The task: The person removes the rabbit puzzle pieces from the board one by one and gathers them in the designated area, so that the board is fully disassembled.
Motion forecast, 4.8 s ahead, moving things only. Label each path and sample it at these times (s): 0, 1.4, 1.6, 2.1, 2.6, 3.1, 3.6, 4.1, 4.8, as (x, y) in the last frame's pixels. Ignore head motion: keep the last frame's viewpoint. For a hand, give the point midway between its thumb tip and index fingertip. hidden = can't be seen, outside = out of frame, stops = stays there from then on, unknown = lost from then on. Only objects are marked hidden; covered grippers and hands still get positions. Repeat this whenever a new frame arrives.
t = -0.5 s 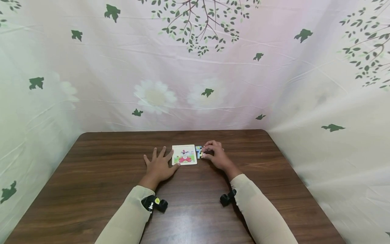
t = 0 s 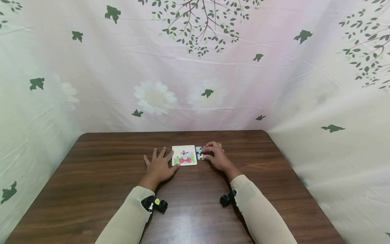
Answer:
right hand: (204, 156) (205, 158) (205, 158) (202, 155) (197, 154) (191, 153) (187, 156) stops

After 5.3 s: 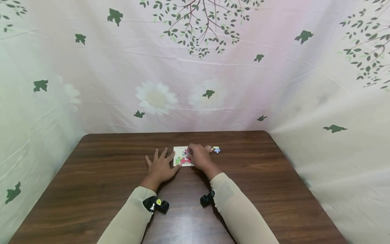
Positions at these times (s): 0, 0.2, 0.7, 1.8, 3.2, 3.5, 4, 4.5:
magenta and white rabbit puzzle piece: (186, 153) (187, 153) (186, 153) (193, 153) (209, 153) stops
right hand: (189, 155) (190, 155) (189, 156) (196, 155) (214, 156) stops

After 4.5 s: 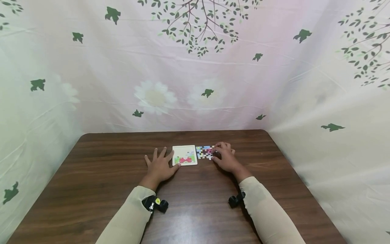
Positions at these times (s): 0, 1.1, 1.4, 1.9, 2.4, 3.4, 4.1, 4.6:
right hand: (214, 156) (214, 156) (209, 155) (201, 154) (194, 154) (194, 154) (193, 154) (196, 152)

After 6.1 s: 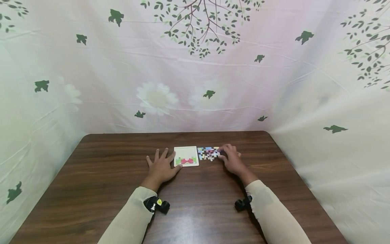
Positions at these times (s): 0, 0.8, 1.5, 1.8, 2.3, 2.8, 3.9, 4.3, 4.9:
right hand: (221, 155) (223, 156) (224, 157) (224, 157) (223, 156) (219, 156) (196, 161) (189, 158) (183, 159)

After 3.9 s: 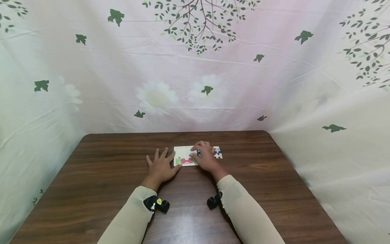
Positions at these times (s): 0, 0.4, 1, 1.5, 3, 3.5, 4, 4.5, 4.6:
green corner puzzle piece: (179, 161) (179, 161) (179, 161) (179, 161) (175, 152) (175, 152) (177, 152) (179, 152) (180, 152)
right hand: (192, 154) (186, 151) (180, 152) stops

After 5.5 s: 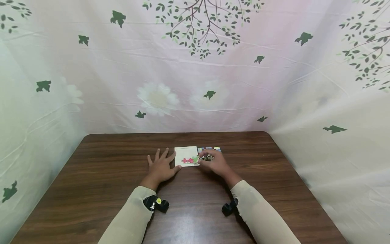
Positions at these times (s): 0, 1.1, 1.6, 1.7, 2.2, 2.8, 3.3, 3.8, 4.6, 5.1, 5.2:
green corner puzzle piece: (197, 160) (204, 164) (204, 165) (204, 165) (203, 165) (203, 165) (203, 165) hidden hidden hidden hidden
right hand: (201, 161) (208, 166) (209, 167) (209, 168) (209, 167) (207, 164) (204, 161) (199, 160) (191, 160) stops

